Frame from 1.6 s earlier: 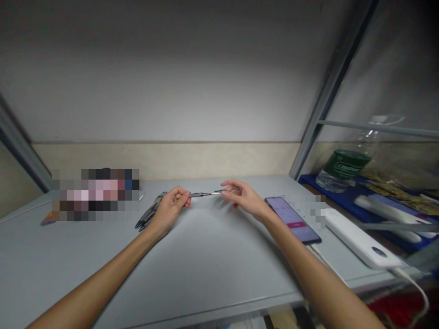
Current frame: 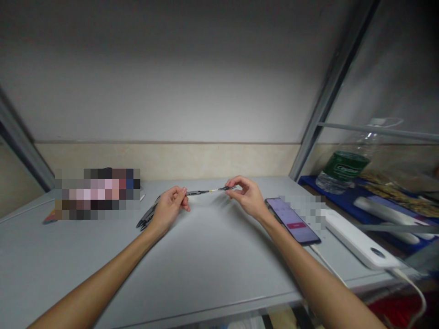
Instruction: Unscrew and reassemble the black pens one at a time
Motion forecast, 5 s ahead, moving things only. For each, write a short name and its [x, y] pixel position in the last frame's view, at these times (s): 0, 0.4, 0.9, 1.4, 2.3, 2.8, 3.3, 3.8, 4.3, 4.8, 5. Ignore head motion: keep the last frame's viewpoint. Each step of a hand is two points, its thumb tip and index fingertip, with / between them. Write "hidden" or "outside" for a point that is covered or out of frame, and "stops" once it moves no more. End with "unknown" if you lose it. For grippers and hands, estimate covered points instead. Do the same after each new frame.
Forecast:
black retractable pen: [207, 191] [205, 185] [206, 185] [209, 193] [209, 194] [209, 195] [209, 193] [212, 199] [209, 200] [211, 203] [212, 203]
left hand: [189, 191]/[186, 199] [182, 186]/[181, 191] [183, 186]/[181, 192] [191, 193]/[189, 199] [192, 195]/[189, 195] [192, 195]/[189, 197] [192, 195]/[188, 198] [198, 201]/[198, 203] [198, 204]/[199, 211] stops
right hand: [227, 192]/[229, 188] [232, 186]/[236, 178] [232, 185]/[236, 179] [223, 193]/[223, 188] [224, 187]/[226, 205] [226, 187]/[223, 197] [221, 194]/[219, 194] [225, 191]/[229, 201] [222, 193]/[222, 202] [222, 194]/[232, 205] [223, 195]/[232, 205]

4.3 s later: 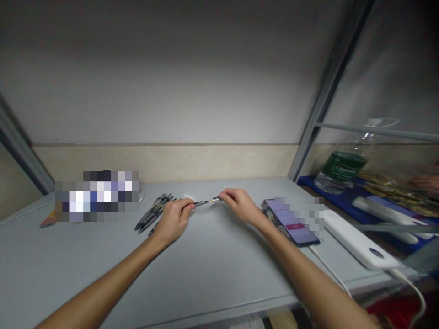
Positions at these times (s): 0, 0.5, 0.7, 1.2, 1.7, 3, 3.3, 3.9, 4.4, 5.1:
black retractable pen: [207, 202] [210, 204] [210, 205] [212, 202] [212, 202] [240, 210] stops
left hand: [196, 206]/[197, 213] [196, 207]/[198, 211] [196, 206]/[199, 210] [203, 207]/[202, 219] [206, 210]/[206, 220] [195, 208]/[193, 216] [195, 208]/[193, 217] [195, 210]/[192, 219] stops
right hand: [221, 195]/[221, 203] [221, 195]/[231, 206] [221, 196]/[231, 206] [221, 193]/[218, 195] [219, 192]/[217, 194] [244, 178]/[247, 193] [245, 176]/[246, 192] [247, 176]/[248, 191] [246, 178]/[249, 191] [249, 177]/[252, 190]

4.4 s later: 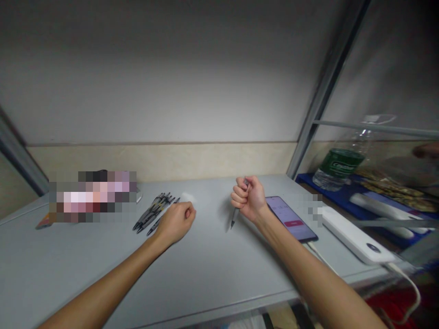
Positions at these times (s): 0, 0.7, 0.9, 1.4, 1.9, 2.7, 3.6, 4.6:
black retractable pen: [238, 205] [239, 204] [239, 203] [236, 205] [246, 209] [261, 211] hidden hidden
left hand: [194, 210]/[191, 219] [193, 211]/[190, 220] [194, 211]/[190, 220] [192, 212]/[193, 215] [192, 212]/[193, 216] [191, 213]/[194, 214] [190, 210]/[191, 211] [169, 205]/[169, 202]
right hand: [244, 176]/[248, 189] [247, 175]/[250, 188] [249, 173]/[250, 188] [227, 190]/[224, 190] [239, 204]/[240, 201] [255, 211]/[255, 202] [257, 211]/[255, 204] [230, 199]/[232, 199]

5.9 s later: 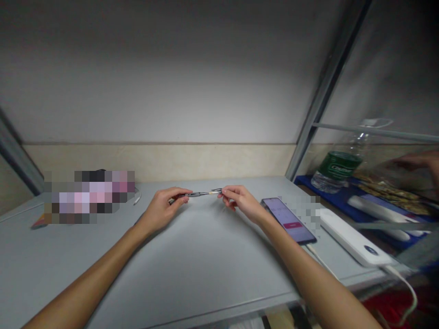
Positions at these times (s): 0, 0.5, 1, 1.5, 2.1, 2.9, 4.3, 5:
black retractable pen: [205, 194] [207, 203] [203, 203] [206, 214] [207, 209] [205, 199] stops
left hand: [188, 197]/[192, 193] [194, 209]/[190, 213] [189, 208]/[186, 215] [197, 215]/[192, 216] [197, 210]/[196, 214] [188, 199]/[191, 204] [186, 198]/[188, 204] [184, 197]/[186, 204]
right hand: [222, 189]/[219, 198] [220, 200]/[218, 210] [217, 201]/[218, 210] [212, 215]/[215, 226] [214, 211]/[208, 208] [220, 195]/[216, 195] [220, 194]/[223, 205] [220, 198]/[220, 200]

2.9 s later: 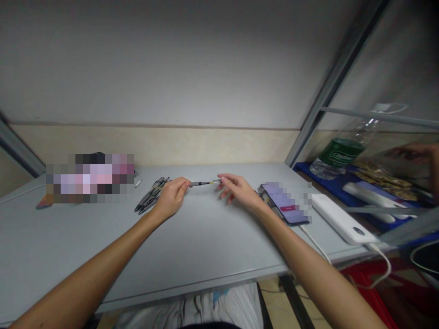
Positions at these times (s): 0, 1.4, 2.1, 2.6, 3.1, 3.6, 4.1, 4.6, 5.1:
left hand: [189, 183]/[191, 188] [187, 181]/[189, 188] [185, 181]/[187, 187] [185, 181]/[187, 187] [185, 181]/[186, 187] [182, 178]/[184, 185] [179, 176]/[182, 182] [182, 177]/[184, 184] [190, 184]/[193, 185]
right hand: [221, 179]/[216, 180] [221, 179]/[223, 189] [221, 183]/[220, 185] [221, 183]/[221, 184] [221, 179]/[222, 189] [227, 177]/[227, 173] [234, 171]/[232, 168] [228, 176]/[226, 172] [221, 181]/[225, 194]

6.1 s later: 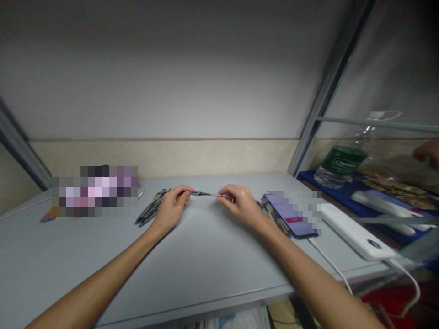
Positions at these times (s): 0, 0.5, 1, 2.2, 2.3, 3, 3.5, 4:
left hand: [190, 193]/[194, 192] [190, 193]/[194, 193] [190, 193]/[193, 193] [194, 195]/[195, 203] [195, 196]/[197, 206] [193, 195]/[196, 199] [204, 202]/[207, 214] [203, 206]/[204, 213]
right hand: [218, 199]/[219, 197] [218, 198]/[219, 204] [220, 195]/[220, 203] [218, 200]/[216, 198] [218, 199]/[216, 198] [218, 194]/[219, 206] [220, 189]/[222, 201] [217, 193]/[218, 203]

